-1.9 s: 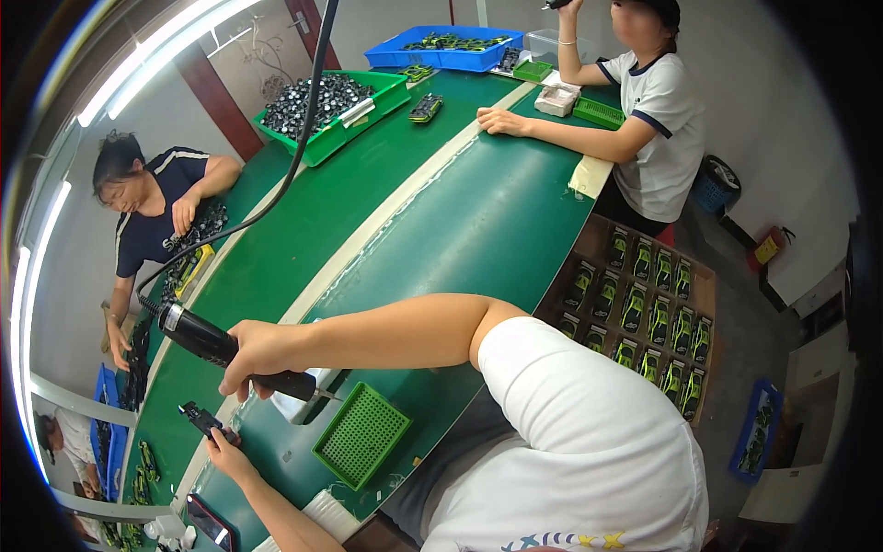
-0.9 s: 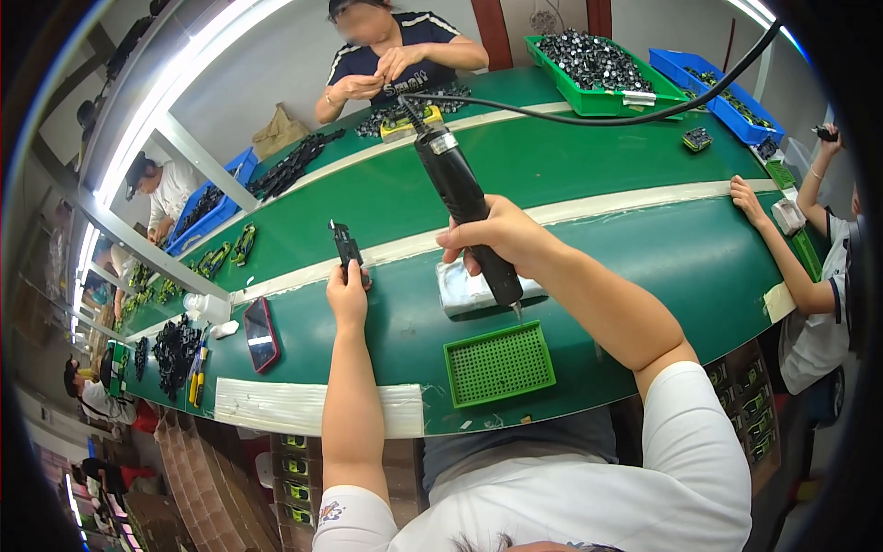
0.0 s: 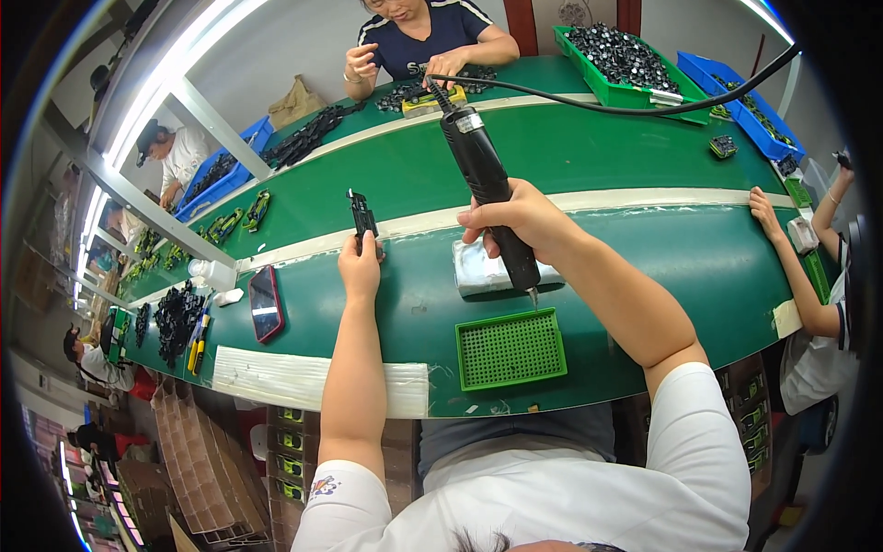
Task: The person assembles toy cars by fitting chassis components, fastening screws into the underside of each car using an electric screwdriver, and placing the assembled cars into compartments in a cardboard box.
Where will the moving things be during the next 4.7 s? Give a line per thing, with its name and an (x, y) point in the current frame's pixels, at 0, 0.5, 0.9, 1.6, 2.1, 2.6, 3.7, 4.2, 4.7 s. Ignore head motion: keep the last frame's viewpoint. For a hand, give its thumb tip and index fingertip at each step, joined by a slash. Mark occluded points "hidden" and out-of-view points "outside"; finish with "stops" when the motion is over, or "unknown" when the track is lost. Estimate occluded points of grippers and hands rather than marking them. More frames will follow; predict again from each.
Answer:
black electric screwdriver: (491, 196) (501, 177) (508, 181) (522, 159) (579, 119) (581, 119) (544, 145) (571, 130) (569, 146)
black plastic chassis part: (364, 222) (331, 226) (331, 234) (349, 223) (385, 144) (349, 136) stops
left hand: (364, 230)/(371, 239) (348, 224)/(353, 225) (350, 228)/(353, 232) (348, 227)/(340, 226) (375, 167)/(375, 169) (360, 158)/(359, 161) (367, 261)/(348, 248) (374, 246)/(352, 232) (383, 250)/(361, 238)
right hand: (459, 219)/(470, 209) (469, 200)/(477, 202) (475, 196)/(481, 197) (490, 174)/(493, 177) (551, 127)/(554, 135) (552, 136)/(557, 139) (499, 156)/(505, 155) (527, 136)/(533, 141) (526, 155)/(536, 154)

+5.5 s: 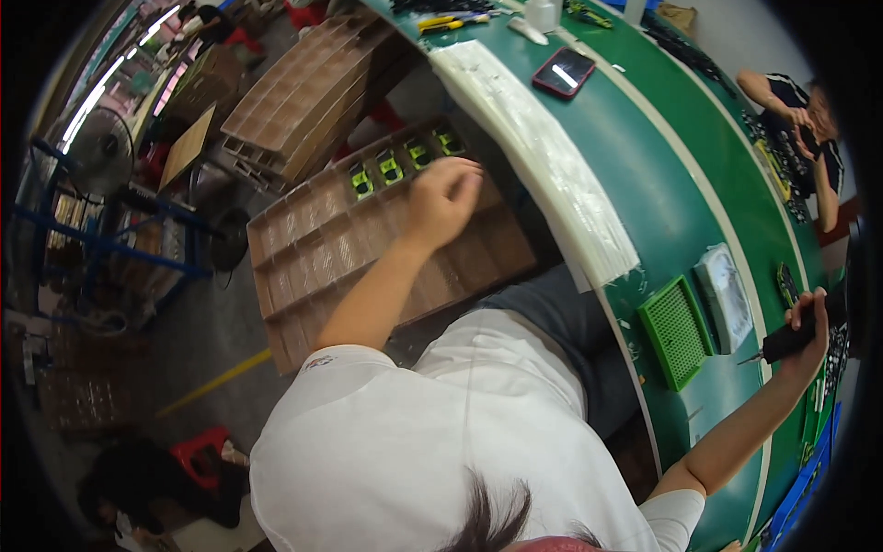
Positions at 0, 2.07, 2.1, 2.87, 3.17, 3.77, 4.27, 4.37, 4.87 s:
black electric screwdriver: (807, 331) (830, 353) (833, 374) (830, 372) (828, 371) (836, 381) (840, 361) stops
left hand: (474, 177)/(473, 170) (341, 211)/(318, 204) (343, 210)/(318, 205) (735, 464)/(757, 451) (655, 499)/(708, 508) (734, 238)/(756, 244) (726, 197)/(730, 196) (724, 188)/(727, 186) (748, 224)/(758, 209)
right hand: (815, 300)/(811, 292) (836, 338)/(830, 327) (842, 354)/(836, 345) unknown

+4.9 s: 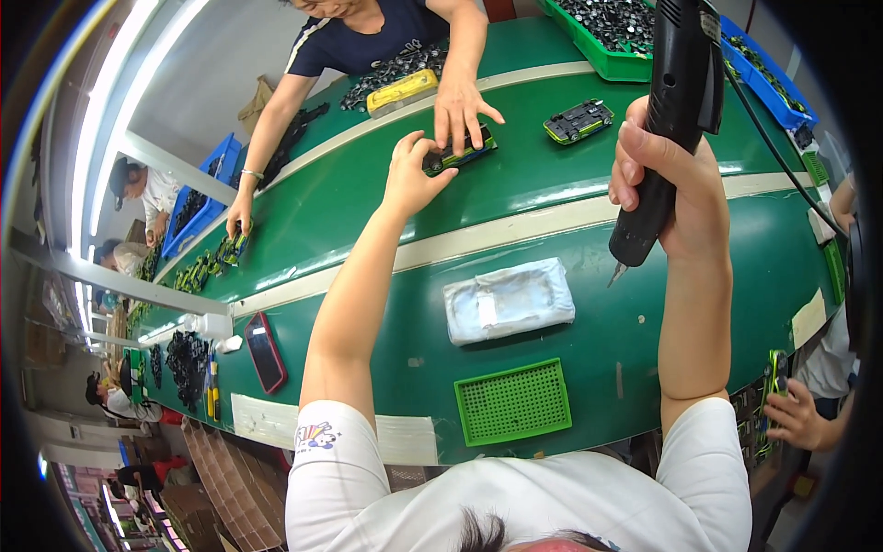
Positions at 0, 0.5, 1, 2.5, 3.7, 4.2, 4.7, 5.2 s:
black electric screwdriver: (669, 131) (666, 136) (654, 202) (614, 365) (621, 370) (621, 363) (622, 371) (646, 288)
lime green and black toy car: (461, 149) (470, 149) (505, 286) (511, 296) (512, 291) (519, 293) (527, 290) (514, 297)
left hand: (450, 171)/(435, 151) (464, 170)/(447, 150) (489, 316)/(479, 287) (504, 314)/(505, 285) (506, 311)/(507, 282) (520, 318)/(515, 289) (525, 315)/(515, 290) (509, 317)/(509, 289)
right hand: (626, 130)/(629, 135) (630, 124)/(628, 138) (614, 124)/(624, 150) (687, 455)/(588, 330) (656, 461)/(581, 337) (647, 426)/(594, 323) (647, 432)/(590, 324) (740, 373)/(610, 244)

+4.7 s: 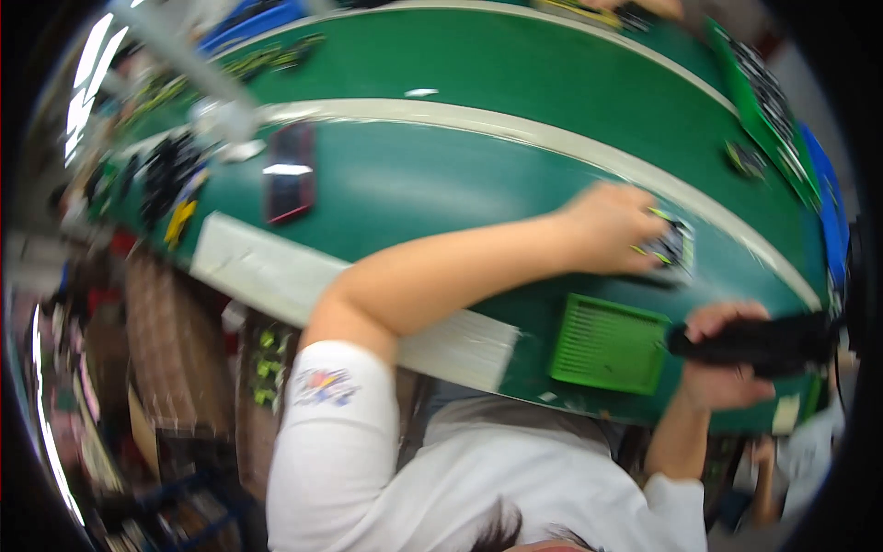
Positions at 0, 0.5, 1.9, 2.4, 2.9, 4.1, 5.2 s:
black electric screwdriver: (756, 342) (801, 282) (775, 218) (777, 218) (771, 217) (741, 340) (757, 339)
left hand: (642, 260)/(642, 232) (628, 255)/(644, 227) (616, 259)/(642, 229) (617, 259)/(642, 229) (618, 257)/(641, 228) (638, 253)/(647, 225) (616, 239)/(634, 180)
right hand: (763, 400)/(735, 293) (829, 368)/(800, 237) (817, 296)/(755, 191) (821, 292)/(750, 190) (813, 296)/(745, 195) (794, 428)/(759, 294) (768, 430)/(735, 309)

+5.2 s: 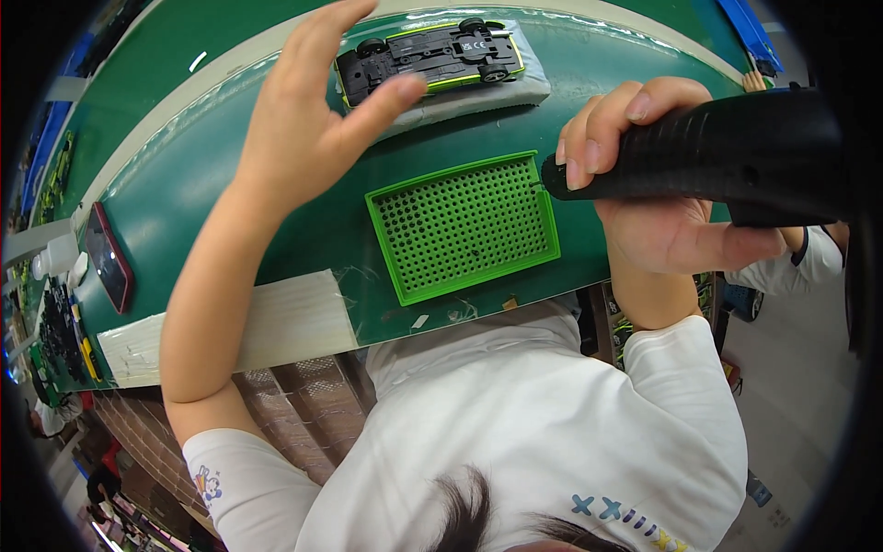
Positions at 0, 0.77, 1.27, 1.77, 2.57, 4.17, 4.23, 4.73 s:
black electric screwdriver: (711, 152) outside outside outside hidden hidden hidden outside
lime green and black toy car: (429, 63) (433, 71) (438, 79) (425, 73) (145, 321) (213, 87) (189, 106) (152, 438)
left hand: (400, 91)/(379, 7) (397, 123)/(359, 55) (398, 128)/(364, 59) (390, 125)/(362, 59) (153, 296)/(118, 271) (117, 142)/(204, 21) (108, 165)/(179, 45) (142, 451)/(134, 426)

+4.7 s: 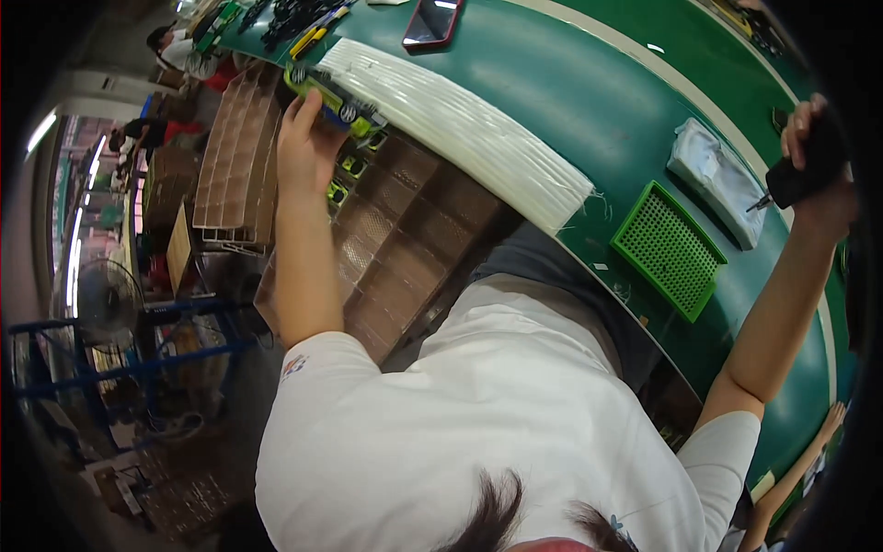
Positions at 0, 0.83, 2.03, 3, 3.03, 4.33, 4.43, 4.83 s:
black electric screwdriver: (817, 159) hidden hidden (799, 219) (797, 218) (761, 185) (762, 184) (788, 195)
lime green and black toy car: (334, 101) (430, 174) hidden hidden hidden hidden hidden hidden
lime green and black toy car: hidden (794, 104) (800, 114) (773, 186) (772, 185) (745, 180) (742, 177) (754, 180)
left hand: (313, 93)/(321, 85) (354, 146)/(348, 147) (741, 108)/(749, 89) (719, 193)/(730, 178) (720, 193)/(731, 178) (718, 197)/(731, 181) (717, 195)/(730, 180) (727, 189)/(738, 180)

